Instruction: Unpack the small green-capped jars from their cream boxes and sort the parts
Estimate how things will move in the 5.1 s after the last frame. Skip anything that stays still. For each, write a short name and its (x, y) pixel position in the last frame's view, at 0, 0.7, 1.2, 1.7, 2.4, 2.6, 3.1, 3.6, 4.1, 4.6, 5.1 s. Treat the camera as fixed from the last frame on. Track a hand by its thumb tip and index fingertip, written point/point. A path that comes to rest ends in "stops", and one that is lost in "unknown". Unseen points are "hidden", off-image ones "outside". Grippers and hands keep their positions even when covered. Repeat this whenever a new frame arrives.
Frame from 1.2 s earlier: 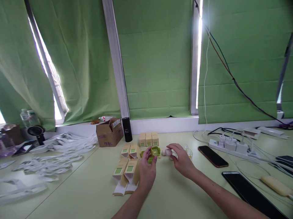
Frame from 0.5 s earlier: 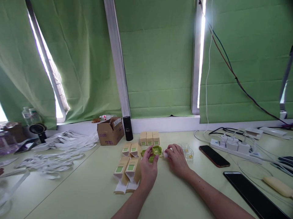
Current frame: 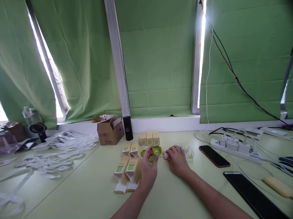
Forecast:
green square cap shell: (157, 150) (163, 153) (165, 156) (167, 158) (169, 158) (169, 158) (168, 159) (168, 160) (167, 156) (168, 156) (166, 157)
small gold cap ornament: hidden hidden (159, 156) (161, 155) (164, 157) (164, 158) (163, 159) (163, 160) (163, 158) (165, 158) (166, 159)
left hand: (157, 153)/(153, 147) (164, 158)/(158, 151) (165, 157)/(164, 163) (162, 157)/(161, 151) (164, 159)/(165, 156) (164, 159)/(165, 158) (163, 159)/(164, 160) (163, 161)/(164, 161) (166, 162)/(165, 156) (164, 160)/(162, 151) (165, 163)/(164, 151)
right hand: (170, 157)/(166, 154) (166, 162)/(166, 149) (166, 161)/(167, 152) (168, 162)/(168, 154) (169, 162)/(167, 153) (169, 162)/(167, 154) (168, 164)/(165, 154) (168, 164)/(164, 155) (168, 160)/(165, 151) (168, 159)/(170, 147) (168, 162)/(168, 151)

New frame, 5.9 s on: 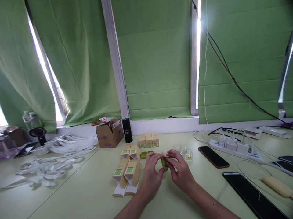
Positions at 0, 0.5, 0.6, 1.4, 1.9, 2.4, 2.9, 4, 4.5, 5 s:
green square cap shell: (164, 162) (165, 163) (165, 163) (165, 160) (160, 157) (150, 151) (148, 150) (151, 152) (146, 143) (145, 159)
small gold cap ornament: hidden hidden hidden (166, 162) (168, 160) (170, 154) hidden hidden hidden hidden
left hand: (163, 167)/(165, 156) (164, 167)/(166, 157) (164, 167)/(166, 157) (162, 166)/(164, 156) (158, 163)/(158, 152) (152, 153)/(149, 150) (148, 151)/(148, 153) (149, 152)/(150, 154) (144, 148)/(147, 149) (143, 161)/(143, 164)
right hand: (170, 162)/(162, 160) (171, 161)/(166, 164) (171, 161)/(167, 164) (171, 161)/(168, 166) (173, 161)/(169, 161) (170, 149)/(169, 153) (159, 156)/(157, 158) (164, 175)/(162, 177) stops

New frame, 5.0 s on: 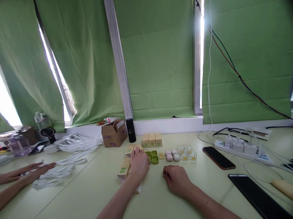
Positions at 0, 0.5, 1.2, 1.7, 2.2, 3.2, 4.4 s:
left hand: (146, 160)/(147, 163) (145, 163)/(146, 163) (143, 162)/(144, 154) (139, 162)/(141, 159) (147, 161)/(148, 155) (161, 169)/(163, 169) (157, 164)/(161, 162)
right hand: (167, 175)/(165, 176) (167, 175)/(166, 176) (167, 175)/(166, 176) (167, 176)/(166, 177) (167, 176)/(165, 177) (170, 147)/(166, 144) (163, 136)/(163, 133)

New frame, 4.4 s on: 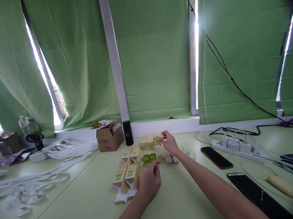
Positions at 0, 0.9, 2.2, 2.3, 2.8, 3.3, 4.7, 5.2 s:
cream box with green label: (159, 139) (169, 171) (167, 163) (166, 163) (167, 164) (167, 165) (173, 166) (169, 165)
left hand: (157, 167)/(160, 165) (163, 175)/(162, 159) (167, 171)/(162, 160) (164, 169)/(160, 158) (164, 171)/(170, 167) (165, 173)/(173, 167) (167, 176)/(169, 159) (164, 173)/(165, 156)
right hand: (162, 138)/(162, 135) (177, 174)/(173, 159) (178, 163)/(175, 158) (178, 165)/(175, 157) (178, 173)/(174, 159) (177, 175)/(173, 160) (187, 165)/(177, 159) (180, 169)/(174, 167)

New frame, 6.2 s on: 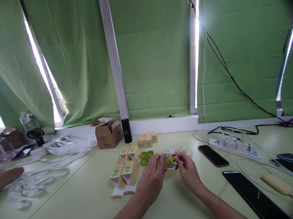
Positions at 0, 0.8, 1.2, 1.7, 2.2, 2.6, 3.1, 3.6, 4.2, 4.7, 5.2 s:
cream box with green label: (164, 163) (155, 155) (156, 157) (157, 161) (166, 161) (168, 156) (166, 157) (166, 158) (166, 160) (166, 160) (166, 158)
green-capped glass jar: (170, 161) (176, 161) (172, 170) (172, 172) stops
left hand: (162, 168)/(165, 154) (152, 155)/(149, 147) (151, 154)/(152, 153) (154, 157)/(156, 154) (156, 158)/(160, 151) (164, 167)/(162, 152) (164, 167)/(162, 153) (164, 166)/(162, 153) (165, 167)/(163, 155) (164, 171)/(163, 154) (164, 167)/(162, 153)
right hand: (175, 156)/(174, 160) (178, 153)/(179, 157) (174, 162)/(174, 166) (171, 164)/(169, 160) (170, 161)/(168, 159) (172, 157)/(170, 156) (170, 159)/(169, 156) (169, 160)/(169, 157) (168, 162)/(168, 157) (168, 163)/(168, 157) (171, 159)/(169, 155)

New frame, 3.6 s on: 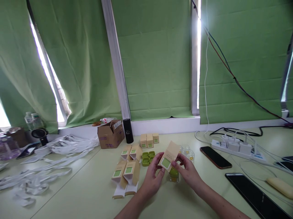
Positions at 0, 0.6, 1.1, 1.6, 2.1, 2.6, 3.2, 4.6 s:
cream box with green label: (168, 159) (168, 161) (167, 161) (168, 158) (169, 159) (169, 159) (169, 159) (171, 165)
left hand: (166, 167)/(164, 154) (167, 168)/(164, 155) (166, 172)/(165, 155) (165, 168)/(164, 154) (166, 176)/(164, 154) (164, 175)/(164, 155) (162, 165)/(166, 157) (165, 163)/(167, 164)
right hand: (171, 161)/(171, 158) (170, 163)/(170, 158) (170, 164)/(170, 158) (173, 160)/(171, 156) (176, 156)/(172, 156) (176, 158)/(172, 156) (174, 158)/(171, 155) (173, 160)/(170, 163)

